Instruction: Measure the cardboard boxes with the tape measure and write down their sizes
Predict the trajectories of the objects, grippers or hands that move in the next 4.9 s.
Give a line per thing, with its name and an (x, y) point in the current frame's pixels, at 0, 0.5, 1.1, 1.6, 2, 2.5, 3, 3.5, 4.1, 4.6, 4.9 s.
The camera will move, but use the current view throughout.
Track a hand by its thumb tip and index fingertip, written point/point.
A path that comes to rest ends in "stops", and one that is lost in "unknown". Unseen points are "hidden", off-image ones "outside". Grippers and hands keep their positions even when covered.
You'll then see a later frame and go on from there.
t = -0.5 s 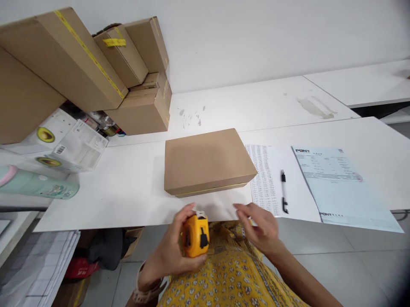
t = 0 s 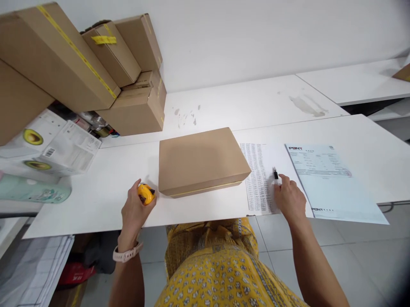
flat brown cardboard box with yellow tape: (202, 162) (202, 162) (202, 162) (217, 161) (204, 151) (188, 137) (188, 137) (188, 137) hidden hidden hidden
yellow tape measure: (145, 194) (153, 190) (152, 186) (153, 192) stops
black and clear pen: (276, 176) (297, 193) (306, 199) (306, 153) (233, 206) (244, 220) (285, 144) (221, 119) (234, 115) (236, 111) (236, 110)
stapled white and light blue papers: (300, 181) (300, 181) (299, 179) (346, 106) (214, 176) (223, 187) (231, 186) (231, 193) (234, 185) stops
left hand: (155, 195)/(139, 180) (158, 192)/(152, 178) (156, 187)/(147, 175) (179, 184)/(174, 167) (170, 182)/(172, 167) (202, 173)/(202, 150) (211, 174)/(211, 149) (206, 175)/(209, 151) (200, 141)/(209, 136) (176, 154)/(183, 136) (176, 151)/(182, 139)
right hand: (278, 183)/(281, 176) (292, 213)/(284, 195) (305, 210)/(301, 210) (294, 163)/(282, 164) (251, 207)/(242, 208) (267, 226)/(252, 225) (288, 138)/(261, 131) (207, 106)/(207, 118) (212, 109)/(215, 120) (213, 108)/(219, 116) (213, 109)/(218, 117)

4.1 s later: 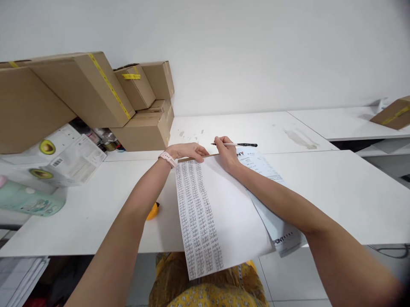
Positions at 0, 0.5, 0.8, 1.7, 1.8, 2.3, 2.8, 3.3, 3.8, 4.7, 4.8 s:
black and clear pen: (234, 144) (237, 140) (237, 140) (234, 137) (234, 138) (230, 137) (230, 137) (229, 137) (234, 137) (231, 140) (231, 140)
left hand: (203, 164)/(211, 160) (179, 174)/(187, 157) (180, 171)/(186, 160) unknown
right hand: (215, 137)/(217, 145) (216, 135)/(221, 143) (217, 136)/(220, 143) (216, 147)/(217, 149) (215, 148)/(217, 149) (215, 149)/(218, 151) (215, 149)/(218, 151) (213, 149)/(218, 151) (217, 148)/(220, 150) (214, 151)/(219, 153) (214, 151)/(218, 154)

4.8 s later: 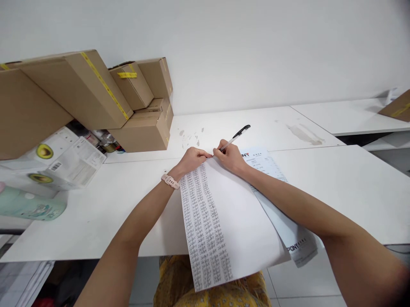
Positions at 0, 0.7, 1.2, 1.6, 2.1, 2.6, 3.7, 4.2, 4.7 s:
left hand: (205, 160)/(213, 159) (204, 160)/(212, 159) (205, 160)/(212, 159) (205, 160)/(213, 159) (205, 160)/(213, 159) (210, 162)/(213, 159) (213, 163)/(214, 160) stops

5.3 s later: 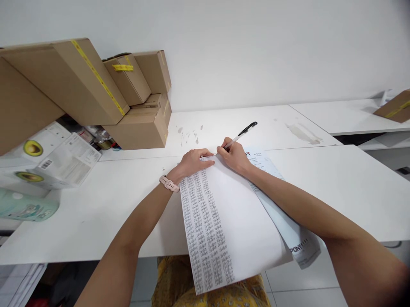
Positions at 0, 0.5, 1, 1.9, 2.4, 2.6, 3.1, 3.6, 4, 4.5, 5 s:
black and clear pen: (238, 137) (237, 137) (236, 137) (238, 136) (237, 136) (237, 136) (237, 136) (261, 141) (310, 192) (285, 187) (285, 187)
left hand: (213, 162)/(215, 158) (213, 162)/(215, 158) (213, 162)/(215, 158) (213, 162)/(215, 158) (213, 162)/(215, 158) (214, 162)/(216, 158) (214, 162)/(215, 158) (213, 162)/(214, 159) (210, 159)/(214, 158) (202, 146)/(206, 143) (159, 196)/(154, 184)
right hand: (219, 149)/(224, 151) (219, 150)/(224, 151) (219, 150)/(224, 152) (220, 149)/(225, 150) (221, 149)/(225, 150) (221, 149)/(225, 150) (222, 149)/(225, 150) (236, 132)/(236, 137) (304, 176)/(299, 172) (296, 179)/(291, 168) (243, 228)/(230, 212)

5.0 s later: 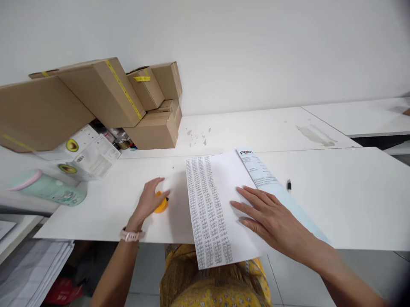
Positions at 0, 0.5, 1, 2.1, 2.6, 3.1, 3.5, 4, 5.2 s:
yellow tape measure: (161, 202) (160, 197) (174, 232) (170, 215) (179, 210) (211, 254) (208, 265) (187, 239) (166, 187)
stapled white and light blue papers: (240, 206) (237, 208) (234, 203) (287, 179) (304, 178) (310, 181) stops
left hand: (168, 189)/(165, 179) (167, 197)/(160, 184) (175, 257)/(177, 192) (172, 215)/(168, 184) (184, 211)/(176, 182) (210, 279)/(214, 222) (203, 301)/(213, 221) (183, 264)/(191, 204) (169, 178)/(175, 169)
right hand: (243, 218)/(232, 204) (244, 216)/(231, 202) (227, 267)/(211, 224) (345, 197)/(338, 206) (308, 202)/(298, 194) (272, 237)/(262, 226) (223, 251)/(230, 250) (274, 216)/(280, 227) (255, 160)/(257, 171)

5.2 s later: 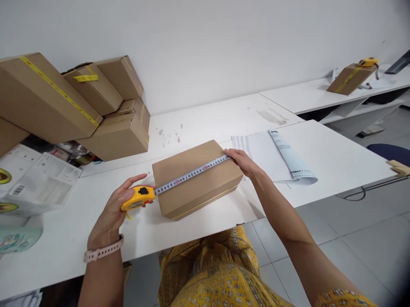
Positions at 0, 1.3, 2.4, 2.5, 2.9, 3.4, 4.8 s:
flat brown cardboard box with yellow tape: (197, 179) (197, 179) (197, 179) (197, 179) (197, 179) (193, 174) (195, 161)
yellow tape measure: (138, 197) (132, 185) (221, 232) (222, 232) (213, 233) (155, 241) (203, 234)
left hand: (139, 187)/(146, 176) (132, 176)/(147, 166) (218, 223)/(217, 210) (221, 227)/(219, 212) (209, 231)/(211, 214) (154, 244)/(154, 221) (210, 238)/(208, 213)
right hand: (224, 149)/(229, 159) (216, 151)/(223, 160) (186, 145)/(196, 149) (186, 146)/(196, 150) (191, 132)/(196, 140) (232, 182)/(225, 167) (208, 141)/(192, 134)

